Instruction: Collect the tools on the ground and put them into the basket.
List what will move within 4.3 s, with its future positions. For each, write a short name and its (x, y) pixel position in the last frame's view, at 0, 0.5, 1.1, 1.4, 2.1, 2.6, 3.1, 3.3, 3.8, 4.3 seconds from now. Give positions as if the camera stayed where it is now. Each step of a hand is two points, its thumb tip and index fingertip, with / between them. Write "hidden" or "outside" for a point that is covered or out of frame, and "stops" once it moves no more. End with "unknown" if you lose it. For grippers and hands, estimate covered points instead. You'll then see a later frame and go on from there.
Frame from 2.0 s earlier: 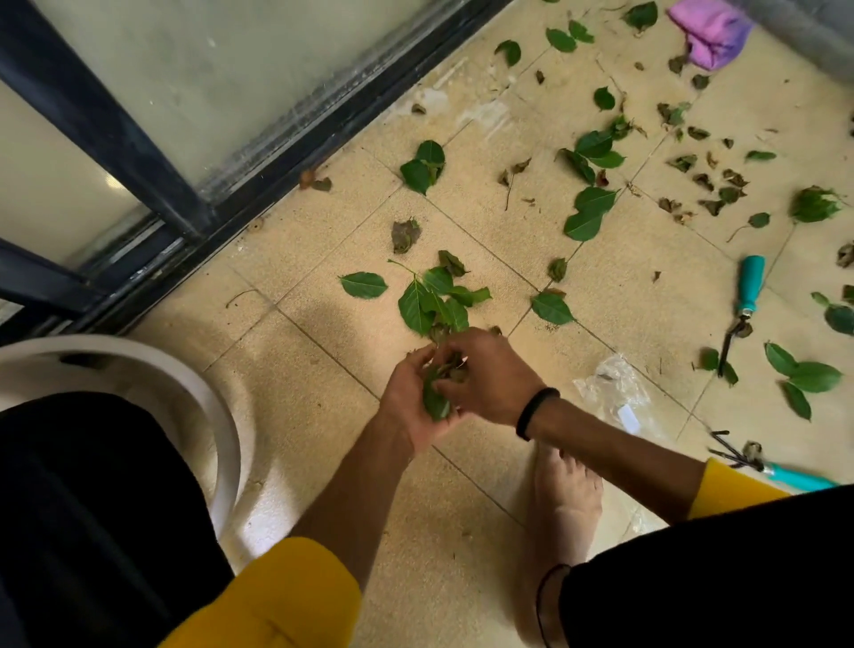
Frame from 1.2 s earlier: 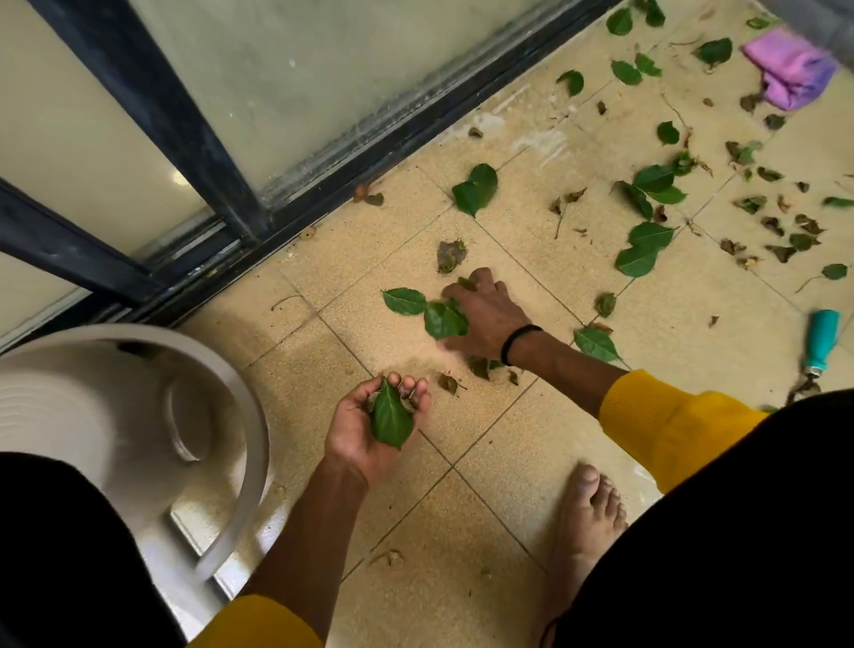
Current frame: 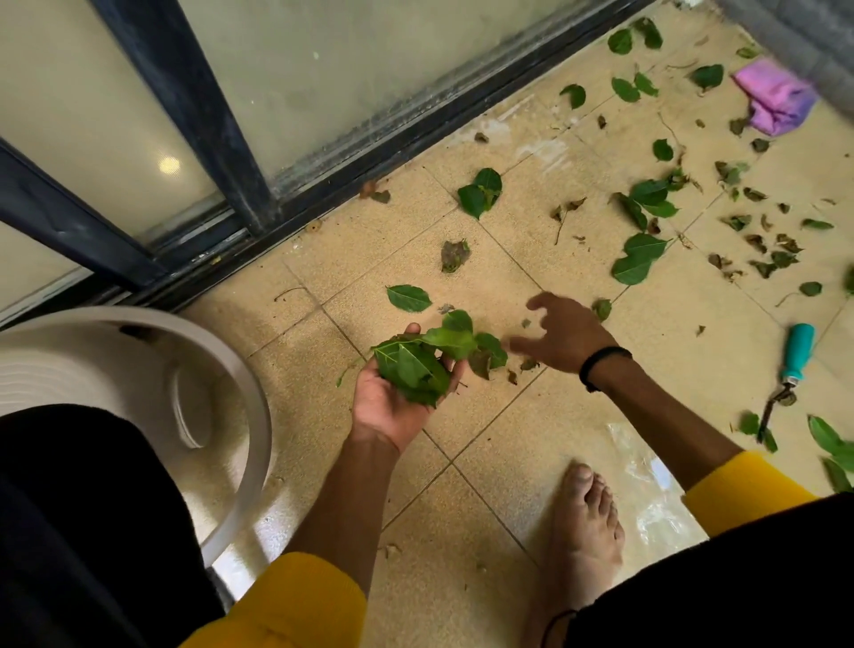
bunch of green leaves: (414, 367) (360, 385) (372, 395) (405, 385) (533, 372) (531, 376) (507, 370) (500, 374) (486, 381) (477, 379)
green leaf: (592, 346) (592, 346) (592, 346) (592, 346) (592, 346) (592, 346) (602, 358) (574, 426) (543, 455) (574, 422)
left hand: (402, 348)/(424, 333) (350, 365)/(370, 350) (364, 372)/(381, 361) (398, 361)/(423, 352) (516, 349)/(546, 345) (518, 347)/(542, 341) (494, 341)/(517, 336) (488, 343)/(511, 337) (472, 352)/(496, 346) (461, 353)/(486, 346)
right hand: (498, 359)/(525, 316) (429, 399)/(442, 313) (478, 343)/(485, 344) (511, 364)/(519, 365) (532, 395)/(542, 341) (593, 357)/(605, 303) (599, 364)/(596, 359) (563, 432)/(558, 424) (546, 460)/(544, 452) (566, 416)/(570, 412)

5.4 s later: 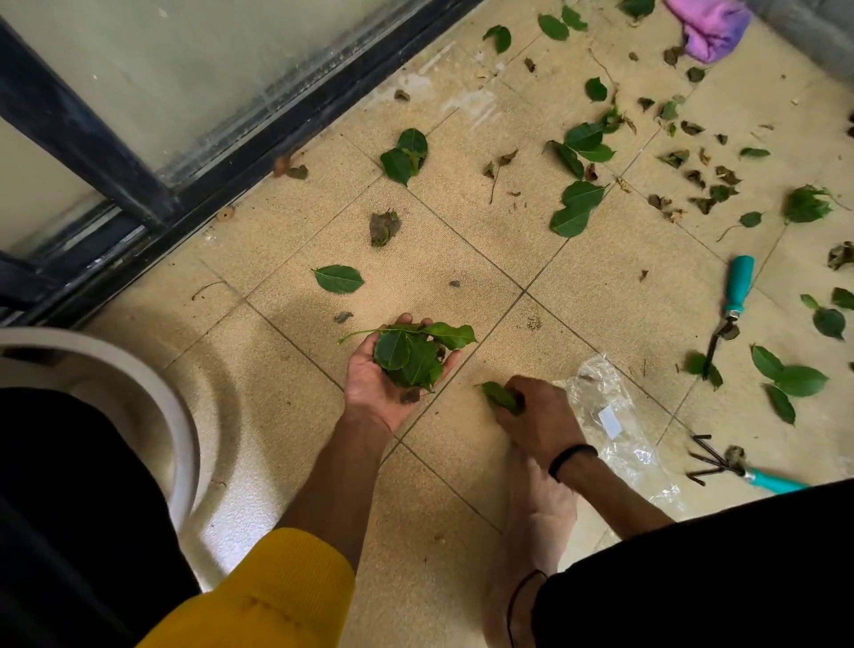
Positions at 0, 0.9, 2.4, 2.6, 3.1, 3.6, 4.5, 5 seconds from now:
bunch of green leaves: (411, 355) (513, 236) hidden hidden hidden hidden hidden hidden
left hand: (394, 331)/(415, 320) (522, 102)/(590, 70) unknown
right hand: (499, 403)/(510, 408) (594, 161)/(575, 125) unknown

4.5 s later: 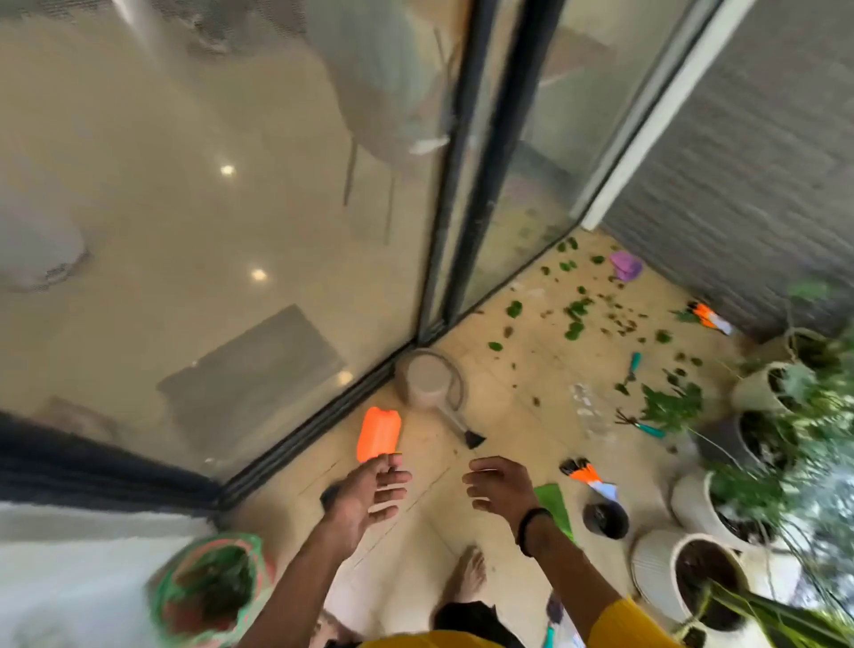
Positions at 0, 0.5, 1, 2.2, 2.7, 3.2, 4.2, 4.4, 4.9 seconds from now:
handful of dry and green leaves: hidden hidden hidden hidden (514, 368) (512, 363) (504, 347) (497, 346) (487, 352)
left hand: (387, 459)/(403, 466) (592, 385)/(603, 392) (616, 304)/(623, 310) (516, 384)/(510, 379) (510, 369)/(511, 365) (506, 362)/(512, 362) (501, 339)/(506, 338) (493, 339)/(497, 338) (480, 345)/(487, 343)
right hand: (470, 486)/(470, 476) (651, 429)/(652, 421) (680, 338)/(676, 331) (521, 386)/(521, 378) (519, 372)/(518, 371) (515, 364)/(514, 364) (530, 353)/(533, 349) (528, 353)/(526, 352) (513, 323)/(513, 322)

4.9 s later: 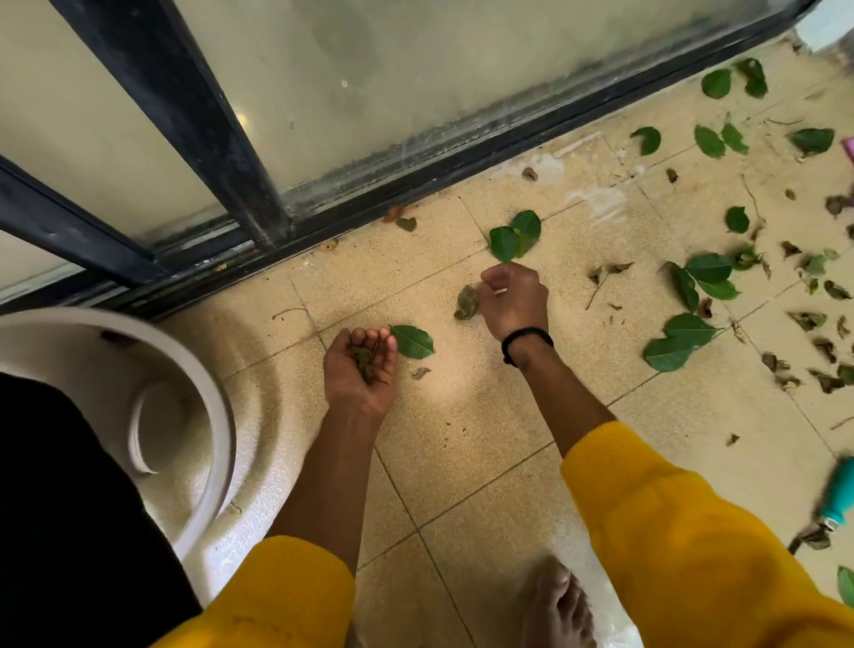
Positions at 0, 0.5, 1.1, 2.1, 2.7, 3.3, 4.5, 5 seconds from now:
handful of dry and green leaves: (363, 361) (369, 365) (377, 347) (348, 329) (379, 313) (372, 311) (391, 301) (361, 315)
oval green leaf: (412, 342) (412, 342) hidden (408, 344) (435, 297) (396, 235) (382, 292) (351, 304)
dry brown leaf: (467, 302) (457, 296) (393, 308) (354, 329) (386, 314) (379, 312) hidden hidden
left hand: (354, 330)/(365, 333) (357, 334)/(371, 339) (378, 319)/(395, 312) (339, 309)/(347, 299) (364, 294)/(373, 282) (356, 293)/(364, 280) (374, 294)/(398, 279) (341, 305)/(364, 291)
right hand: (485, 281)/(486, 278) (455, 308)/(452, 296) (382, 324)/(380, 303) (418, 367)/(411, 349) (455, 311)/(448, 306) (410, 246)/(403, 217) (419, 250)/(414, 230) (431, 261)/(402, 259)

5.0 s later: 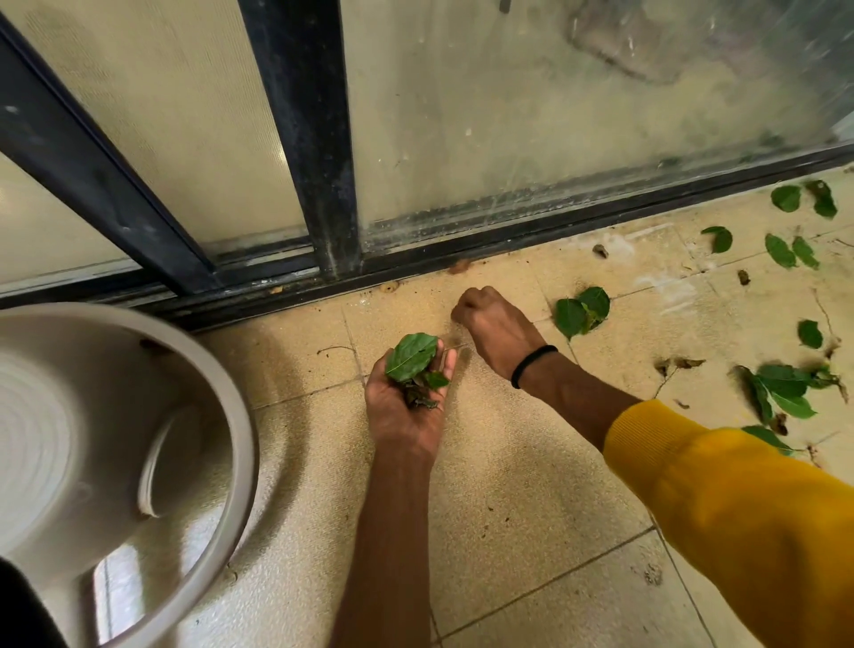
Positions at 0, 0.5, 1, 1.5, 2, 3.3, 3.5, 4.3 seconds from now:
handful of dry and green leaves: (416, 367) (452, 360) (481, 363) (499, 362) (607, 386) (435, 379) (423, 383) (551, 401)
oval green leaf: (411, 355) (447, 350) (478, 352) (497, 351) hidden hidden hidden hidden
dark green leaf cluster: (582, 310) (582, 310) (582, 310) (580, 322) (604, 382) hidden hidden hidden
small bunch of green leaves: hidden hidden hidden hidden hidden (524, 378) (514, 378) (710, 466)
left hand: (398, 354)/(422, 342) (433, 348)/(456, 338) (470, 353)/(496, 343) (489, 349)/(509, 343) (582, 364)/(616, 359) (429, 350)/(444, 337) (416, 355)/(431, 342) (546, 375)/(564, 368)
right hand: (494, 323)/(463, 314) (475, 370)/(469, 362) (575, 336)/(602, 279) (578, 327)/(586, 318) (622, 413)/(618, 377) (520, 391)/(534, 366) (497, 402)/(510, 373) (701, 465)/(725, 453)

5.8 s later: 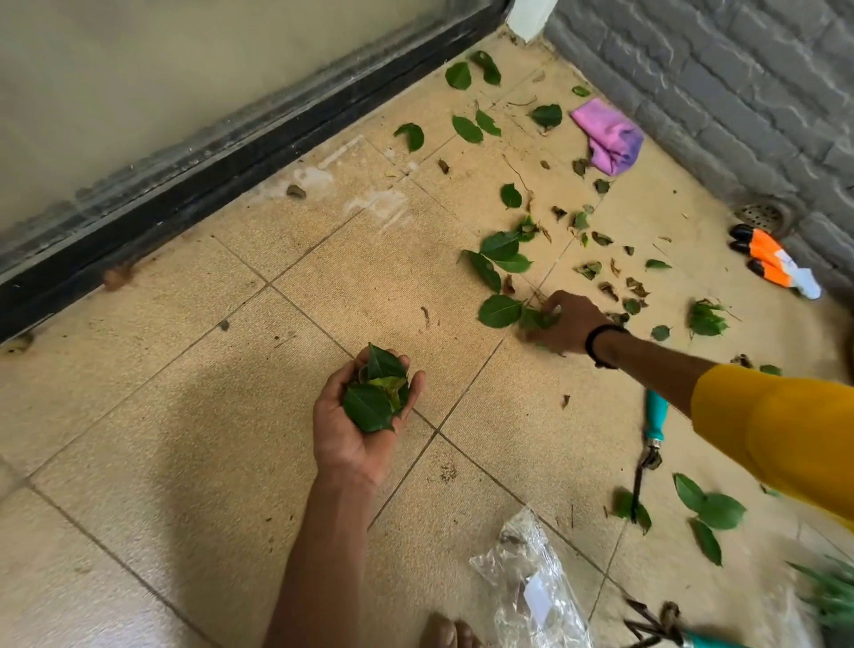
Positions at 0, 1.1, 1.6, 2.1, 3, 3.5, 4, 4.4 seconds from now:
handful of dry and green leaves: (375, 391) (346, 394) (328, 399) (332, 399) (329, 397) (321, 401) (294, 404) (283, 410)
small bunch of green leaves: (536, 318) (498, 271) (500, 263) (479, 269) (488, 275) (457, 290) (421, 247) (380, 251)
left hand: (361, 364)/(380, 349) (328, 366)/(348, 353) (311, 372)/(331, 358) (313, 371)/(335, 359) (310, 370)/(332, 356) (301, 374)/(324, 360) (268, 378)/(295, 362) (259, 383)/(286, 367)
right hand: (525, 337)/(542, 319) (494, 286)/(499, 275) (499, 286)/(511, 268) (483, 288)/(490, 281) (485, 294)/(489, 286) (455, 305)/(458, 295) (425, 259)/(430, 246) (367, 259)/(390, 243)

